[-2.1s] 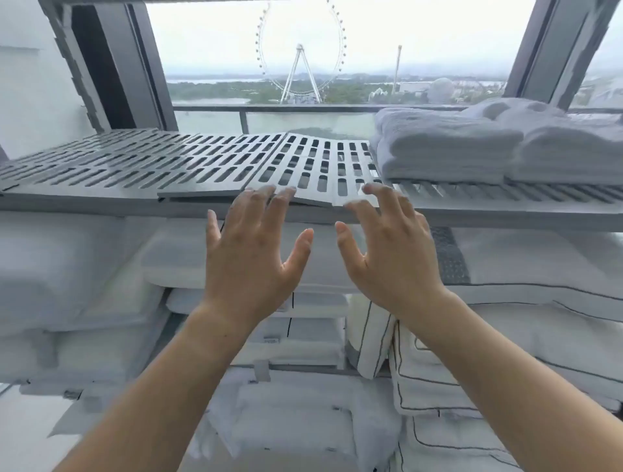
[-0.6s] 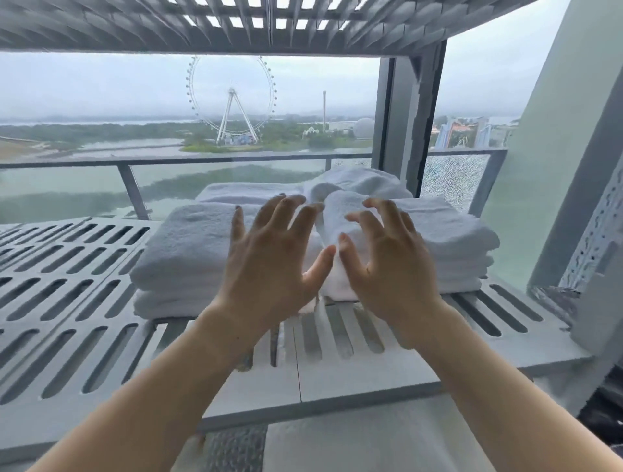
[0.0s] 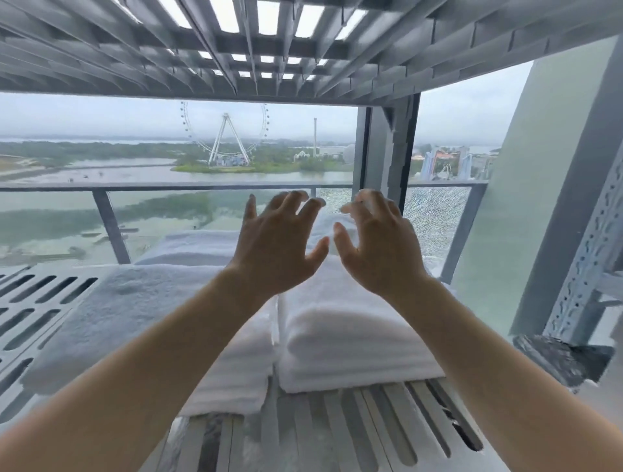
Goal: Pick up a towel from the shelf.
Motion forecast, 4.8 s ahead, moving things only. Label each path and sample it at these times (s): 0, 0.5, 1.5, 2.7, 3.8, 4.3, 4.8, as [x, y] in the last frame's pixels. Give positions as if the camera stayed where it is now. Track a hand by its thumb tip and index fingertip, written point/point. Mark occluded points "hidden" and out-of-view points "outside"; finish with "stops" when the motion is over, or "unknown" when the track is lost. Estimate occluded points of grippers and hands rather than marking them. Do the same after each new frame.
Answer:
white towel: [329, 229] [329, 229] [325, 236] [340, 205] [272, 215] outside outside
left hand: [329, 237]/[320, 200] [319, 220]/[314, 195] [311, 251]/[330, 231] [315, 221]/[336, 195] [225, 260]/[253, 218] outside unknown
right hand: [336, 224]/[344, 211] [328, 213]/[335, 202] [326, 264]/[333, 226] [358, 223]/[344, 199] [298, 248]/[276, 216] outside outside

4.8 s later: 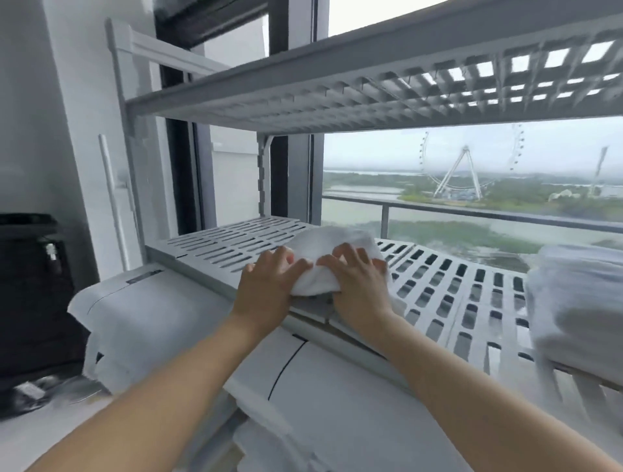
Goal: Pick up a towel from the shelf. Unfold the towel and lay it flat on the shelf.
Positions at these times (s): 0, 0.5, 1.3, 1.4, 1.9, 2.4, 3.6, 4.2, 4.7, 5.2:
white towel: [329, 256] [278, 237] [285, 224] [288, 225] [295, 231] [290, 227] [288, 232] stops
left hand: [278, 292]/[306, 265] [253, 250]/[266, 235] [273, 247]/[277, 232] [279, 245]/[280, 232] [286, 230]/[292, 232] [280, 231]/[290, 224] [278, 228]/[286, 220] [266, 227]/[282, 229] [279, 231]/[287, 215] [278, 236]/[289, 225]
right hand: [343, 288]/[317, 259] [287, 255]/[282, 231] [278, 240]/[288, 229] [287, 240]/[294, 226] [295, 245]/[302, 221] [300, 232]/[301, 226] [311, 222]/[298, 216] [298, 236]/[295, 229] [300, 226]/[294, 215] [295, 243]/[293, 228]

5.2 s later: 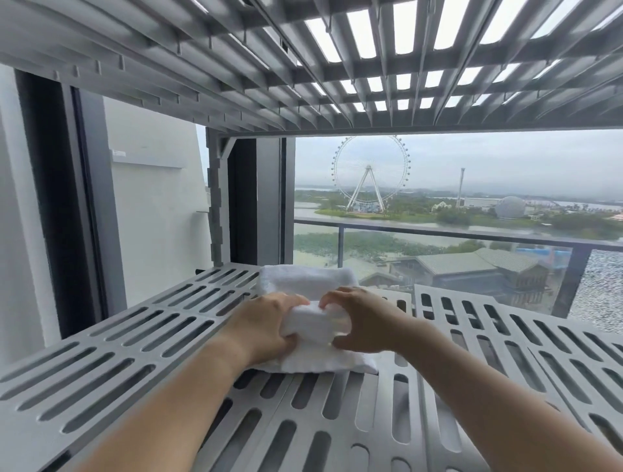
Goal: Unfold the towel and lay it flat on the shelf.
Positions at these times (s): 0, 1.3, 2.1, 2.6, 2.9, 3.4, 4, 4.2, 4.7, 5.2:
white towel: [311, 319] [314, 343] [294, 335] [328, 344] [330, 362] [338, 387] [333, 372] [325, 370] [316, 373] [313, 366]
left hand: [295, 330]/[312, 302] [364, 322]/[361, 307] [196, 269]/[220, 256] [257, 319]/[265, 298] [253, 331]/[260, 330] [307, 331]/[311, 310] [286, 311]/[270, 305] [279, 318]/[270, 308] [380, 344]/[377, 332] [372, 327]/[379, 333]
right hand: [331, 339]/[318, 304] [388, 328]/[380, 301] [428, 353]/[423, 363] [307, 358]/[316, 324] [306, 379]/[321, 349] [369, 344]/[373, 337] [388, 320]/[424, 334] [382, 324]/[406, 329] [389, 334]/[396, 327] [455, 342]/[457, 326]

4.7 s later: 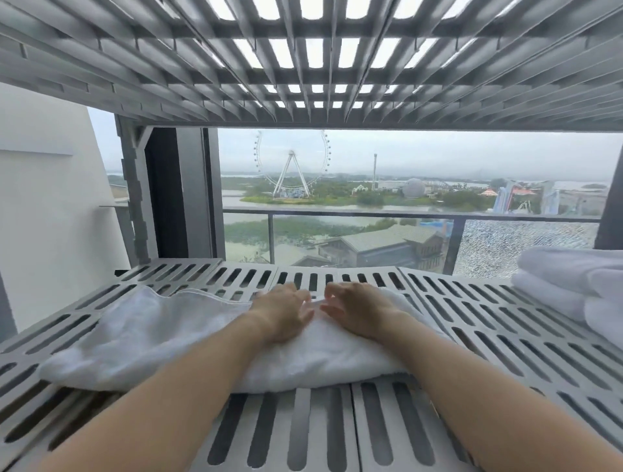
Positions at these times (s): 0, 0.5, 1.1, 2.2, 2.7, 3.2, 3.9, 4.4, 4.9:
white towel: [263, 343] [260, 337] [281, 332] [289, 332] [278, 335] [287, 334] [299, 334] stops
left hand: [314, 309]/[311, 301] [307, 297]/[313, 301] [360, 302]/[353, 298] [341, 295]/[343, 296] [346, 294]/[337, 302] [362, 292]/[357, 282] [377, 297]/[378, 296] [386, 309]/[385, 305] [377, 287]/[361, 311]
right hand: [320, 300]/[326, 293] [369, 298]/[370, 286] [391, 280]/[385, 284] [381, 295]/[369, 279] [381, 303]/[379, 294] [376, 295]/[372, 270] [382, 310]/[391, 302] [387, 314]/[383, 307] [385, 295]/[390, 286]

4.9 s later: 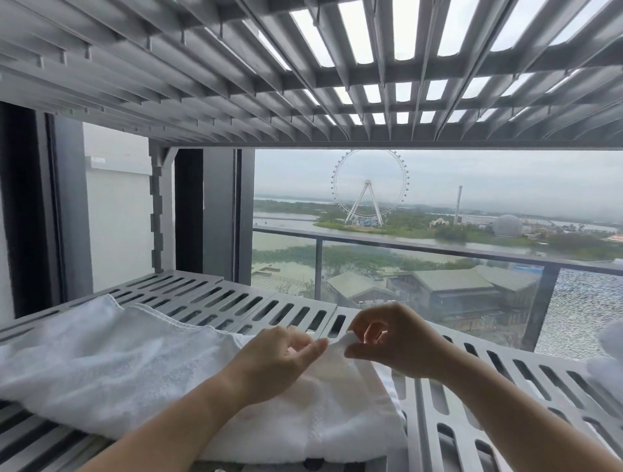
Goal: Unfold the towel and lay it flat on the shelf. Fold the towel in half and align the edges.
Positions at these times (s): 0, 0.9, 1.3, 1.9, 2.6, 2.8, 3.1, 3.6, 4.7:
white towel: [204, 380] [208, 380] [198, 374] [211, 379] [216, 377] [215, 379] [219, 380] [214, 380] [214, 378]
left hand: [329, 340]/[302, 368] [329, 339]/[337, 333] [296, 350]/[290, 336] [239, 321]/[226, 327] [175, 308]/[187, 315] [159, 320]/[167, 313] [156, 324]/[157, 306] [174, 330]/[173, 319] [155, 315]/[145, 311]
right hand: [342, 353]/[349, 342] [329, 347]/[337, 325] [347, 338]/[351, 345] [346, 318]/[344, 342] [371, 347]/[362, 356] [356, 348]/[358, 353] [355, 322]/[367, 336] [304, 317]/[323, 338] [305, 317]/[335, 347]

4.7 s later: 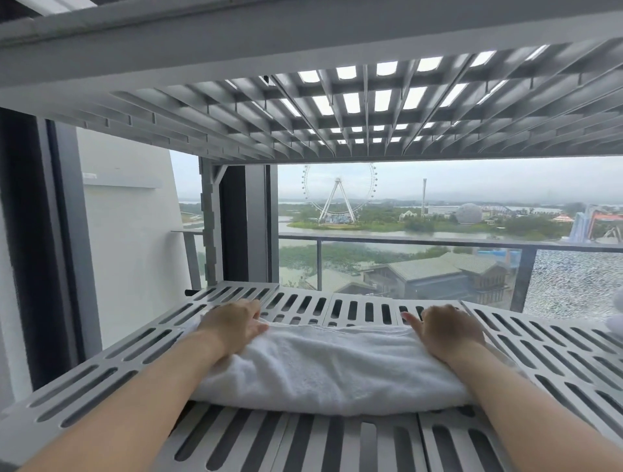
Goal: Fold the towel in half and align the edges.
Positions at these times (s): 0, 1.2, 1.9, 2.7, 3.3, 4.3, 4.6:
white towel: [336, 368] [322, 366] [384, 373] [392, 369] [387, 372] [380, 373] [378, 374]
left hand: [266, 321]/[256, 319] [301, 324]/[293, 325] [338, 331]/[334, 326] [284, 307]/[271, 312] [251, 338]/[238, 330] [246, 334]/[236, 330] [250, 345]/[239, 327]
right hand: [403, 308]/[430, 330] [382, 319]/[389, 324] [351, 327]/[357, 331] [341, 320]/[358, 332] [275, 330]/[292, 329] [288, 324]/[294, 323] [276, 340]/[287, 338]

